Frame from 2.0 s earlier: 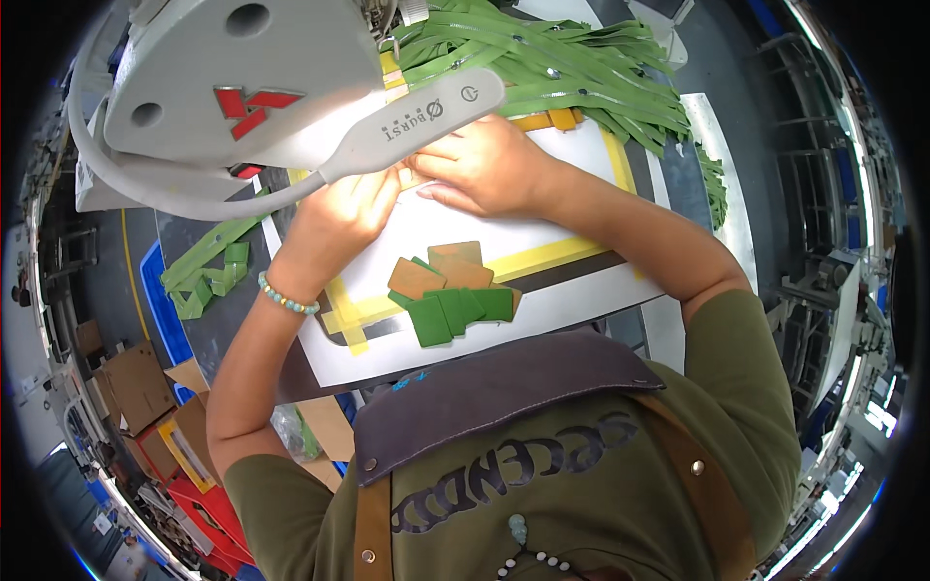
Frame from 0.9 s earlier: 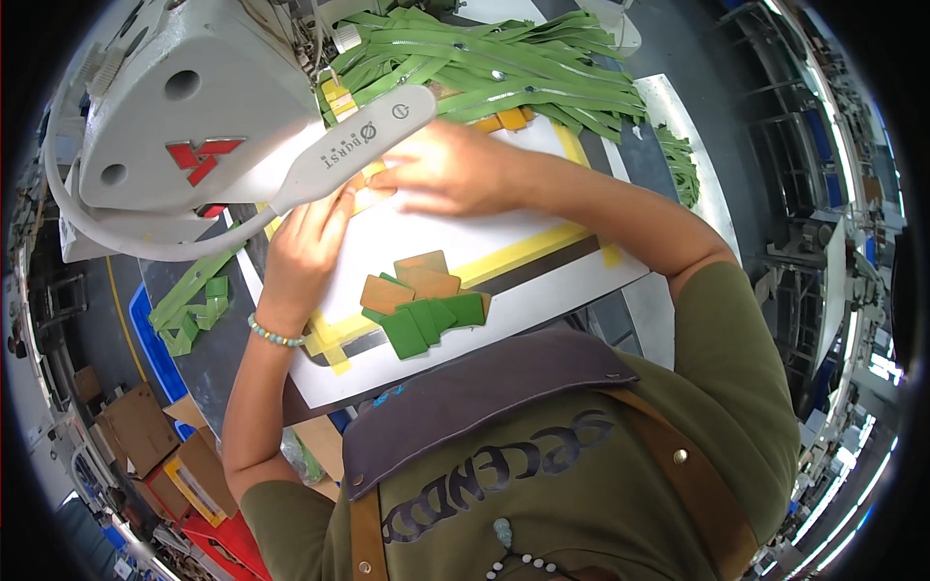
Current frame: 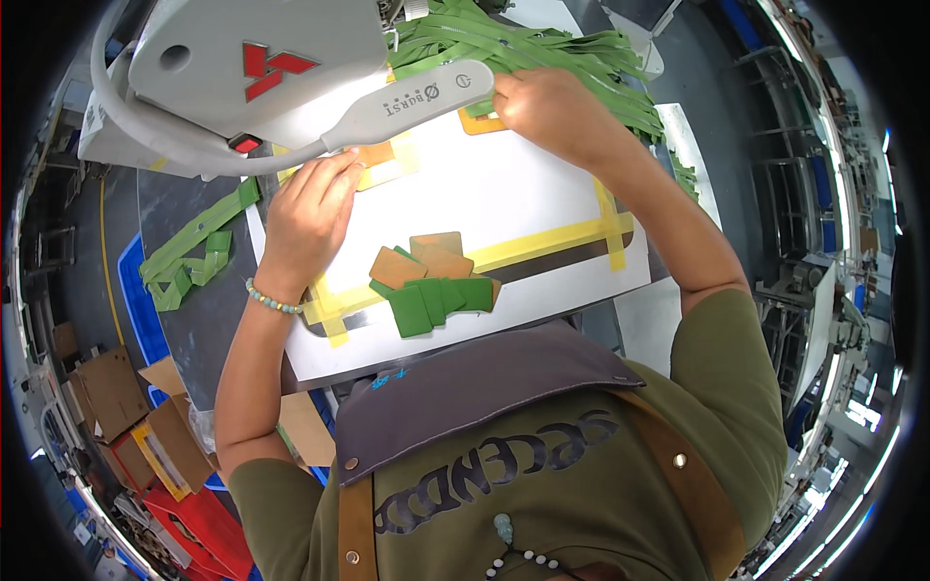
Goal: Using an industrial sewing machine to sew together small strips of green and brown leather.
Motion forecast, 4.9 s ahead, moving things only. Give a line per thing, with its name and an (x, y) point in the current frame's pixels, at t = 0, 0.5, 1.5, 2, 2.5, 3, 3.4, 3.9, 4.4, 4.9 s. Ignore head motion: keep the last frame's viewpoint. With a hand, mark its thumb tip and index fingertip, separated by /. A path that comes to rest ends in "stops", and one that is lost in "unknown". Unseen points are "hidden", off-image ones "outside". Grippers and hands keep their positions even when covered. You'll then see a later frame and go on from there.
green zipper strip: (545, 90) (545, 105) (527, 123) (537, 107) (507, 109) (498, 116) (470, 127) (500, 117) stops
yellow hinged template flap: (384, 67) (384, 67) (384, 67) (384, 67) (384, 67) (384, 67) (384, 67) (384, 67) (384, 67) (401, 155)
left hand: (348, 187)/(357, 166) (351, 187)/(357, 169) (374, 200)/(377, 159) (371, 195)/(368, 161) (375, 195)/(377, 163) stops
right hand: (522, 112)/(516, 108) (446, 121)/(434, 115) (384, 119)/(384, 113) (497, 116)/(489, 103) (403, 138)/(400, 114) (548, 91)/(548, 86) (420, 101)/(392, 54) (467, 139)/(442, 134) (460, 138)/(433, 136) (452, 145)/(419, 138)

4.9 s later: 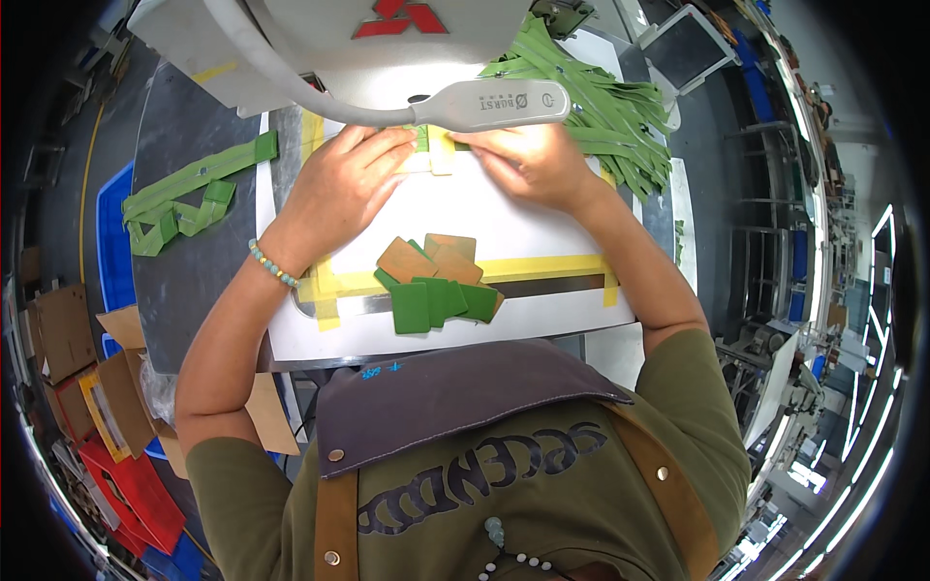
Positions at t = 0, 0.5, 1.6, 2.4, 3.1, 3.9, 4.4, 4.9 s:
green zipper strip: (538, 135) (547, 137) (552, 142) (552, 140) (559, 141) (557, 140) (557, 141) (548, 142)
left hand: (396, 180)/(409, 147) (372, 184)/(386, 147) (394, 180)/(407, 152) (379, 181)/(394, 146) (387, 182)/(408, 151) (400, 184)/(402, 154) (398, 182)/(409, 157) (382, 181)/(403, 158)
right hand: (486, 153)/(457, 138) (455, 167)/(419, 150) (457, 164)/(427, 152) (454, 173)/(420, 154) (465, 167)/(441, 150) (460, 170)/(431, 151) stops

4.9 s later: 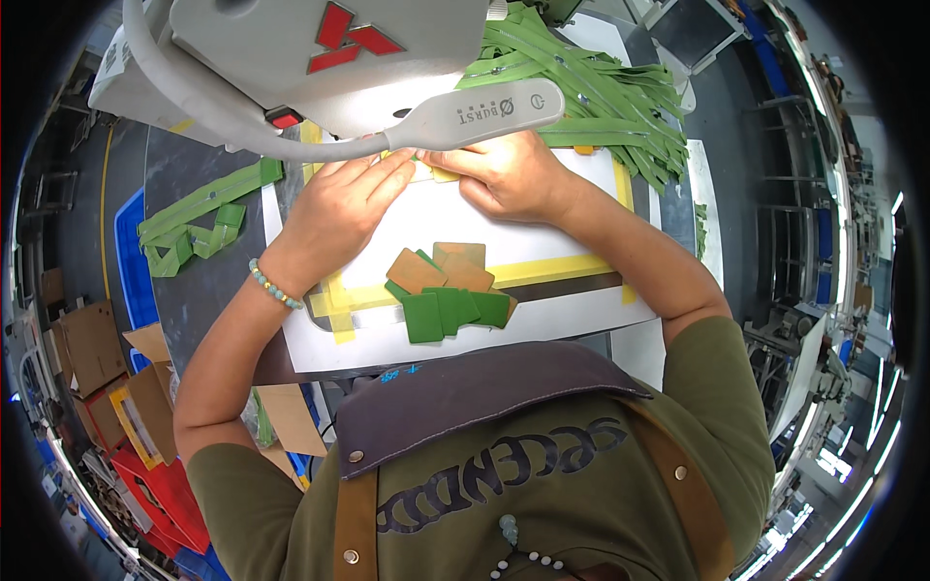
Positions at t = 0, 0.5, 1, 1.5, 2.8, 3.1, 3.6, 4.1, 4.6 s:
green zipper strip: (552, 138) (553, 139) (547, 137) (561, 135) (562, 137) (558, 136) (565, 132) (571, 127) (549, 118)
left hand: (386, 192)/(404, 168) (381, 187)/(408, 156) (351, 177)/(398, 147) (394, 200)/(412, 162) (394, 184)/(410, 165) (393, 185)/(409, 165) (390, 187)/(405, 158) (369, 184)/(384, 157) (350, 145)/(341, 126)
right hand: (464, 172)/(429, 158) (468, 180)/(427, 157) (454, 180)/(419, 161) (452, 182)/(441, 155) (459, 184)/(451, 162) (456, 184)/(447, 161) (456, 179)/(444, 156) (457, 172)/(453, 154) (467, 118)/(470, 102)

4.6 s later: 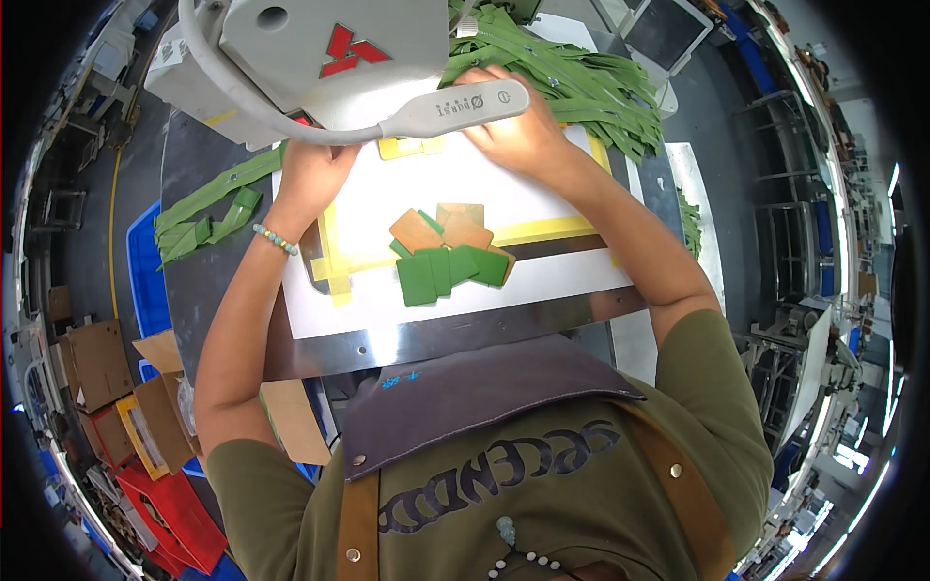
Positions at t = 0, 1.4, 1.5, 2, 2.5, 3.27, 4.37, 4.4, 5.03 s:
green zipper strip: (530, 113) (209, 177) (206, 209) (229, 196) stops
green and brown leather patch: hidden (288, 269) (288, 269) (288, 269) (288, 269) (373, 183) (415, 136) (416, 136) (421, 140)
bunch of green leather squares: (442, 272) (442, 272) (442, 272) (327, 297) (468, 250) stops
bunch of brown leather squares: (443, 228) (443, 228) (447, 252) (427, 247) (489, 227) stops
left hand: (356, 142)/(348, 127) (136, 202)/(151, 186) (124, 232)/(129, 226) (372, 320)/(322, 233) (488, 265)/(466, 172) (356, 209)/(360, 190) (386, 170)/(402, 150) stops
right hand: (456, 111)/(458, 98) (485, 217)/(478, 202) (474, 238)/(464, 218) (460, 295)/(417, 245) (482, 201)/(466, 157) (475, 243)/(461, 218) (447, 161)/(436, 145) (449, 159)/(439, 143) (441, 168)/(431, 150)

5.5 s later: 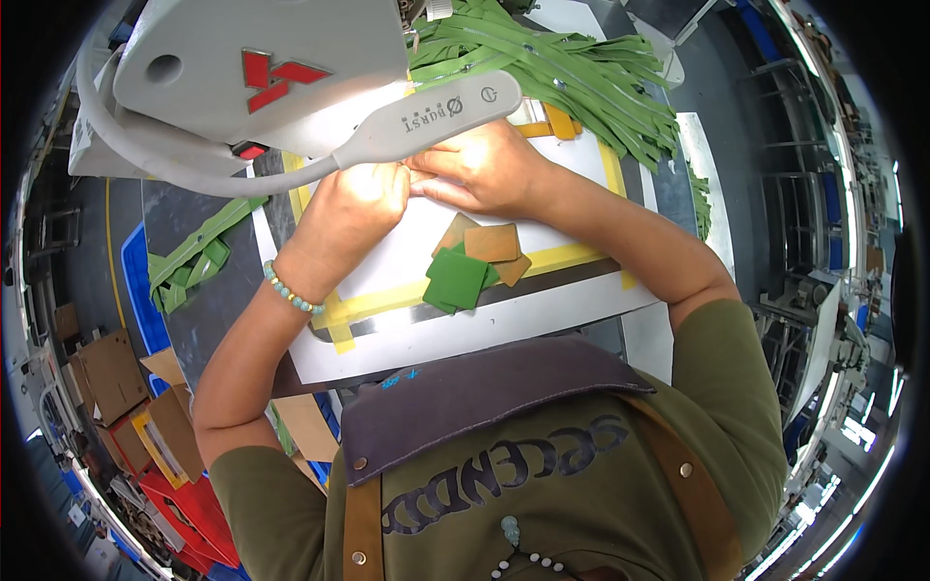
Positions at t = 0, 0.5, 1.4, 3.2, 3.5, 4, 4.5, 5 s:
green zipper strip: hidden hidden (530, 63) (497, 128) (520, 122) (522, 121) (529, 118) (523, 123)
left hand: (380, 188)/(385, 183) (357, 189)/(367, 167) (355, 187)/(376, 159) (390, 192)/(392, 163) (388, 193)/(387, 164) (389, 195)/(391, 165) (393, 194)/(391, 166) (376, 198)/(373, 171)
right hand: (418, 193)/(408, 166) (418, 205)/(399, 167) (477, 71)/(476, 52) (427, 86)/(404, 56) (474, 142)/(459, 135) (475, 141)/(462, 138) (471, 145)/(454, 139) (425, 184)/(403, 156)

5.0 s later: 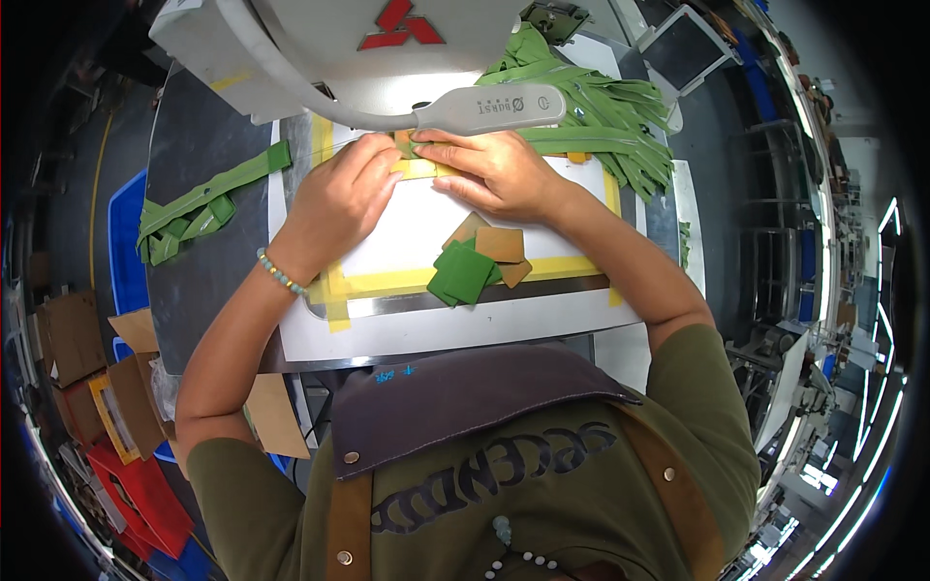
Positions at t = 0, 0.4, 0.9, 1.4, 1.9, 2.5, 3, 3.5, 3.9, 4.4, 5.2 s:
green zipper strip: (543, 139) (546, 139) (553, 139) (553, 140) (556, 139) (562, 138) (570, 136) (575, 141) (593, 138) (574, 138) (226, 196)
green and brown leather patch: (405, 144) (414, 149) (425, 144) (423, 147) (425, 148) (426, 148) (424, 149) (422, 145) hidden hidden (299, 189)
green and brown leather patch: (500, 244) (500, 244) (500, 244) (500, 244) (500, 244) (500, 244) (500, 244) (500, 244) (500, 244) (500, 244) (417, 173)
left hand: (394, 185)/(398, 157) (391, 194)/(403, 152) (407, 192)/(415, 153) (406, 188)/(415, 156) (397, 191)/(414, 161) (388, 185)/(414, 162) (388, 189)/(412, 165) (388, 182)/(409, 161) (381, 171)/(401, 147) (345, 148)/(341, 140) (415, 226)/(400, 148)
right hand: (442, 180)/(426, 150) (439, 186)/(424, 157) (462, 168)/(439, 153) (448, 175)/(437, 162) (445, 178)/(440, 166) (463, 161)/(450, 147) (465, 168)/(453, 149) (464, 169)/(452, 147) (461, 158)/(459, 140) (461, 152)/(451, 118) (456, 238)/(460, 229)

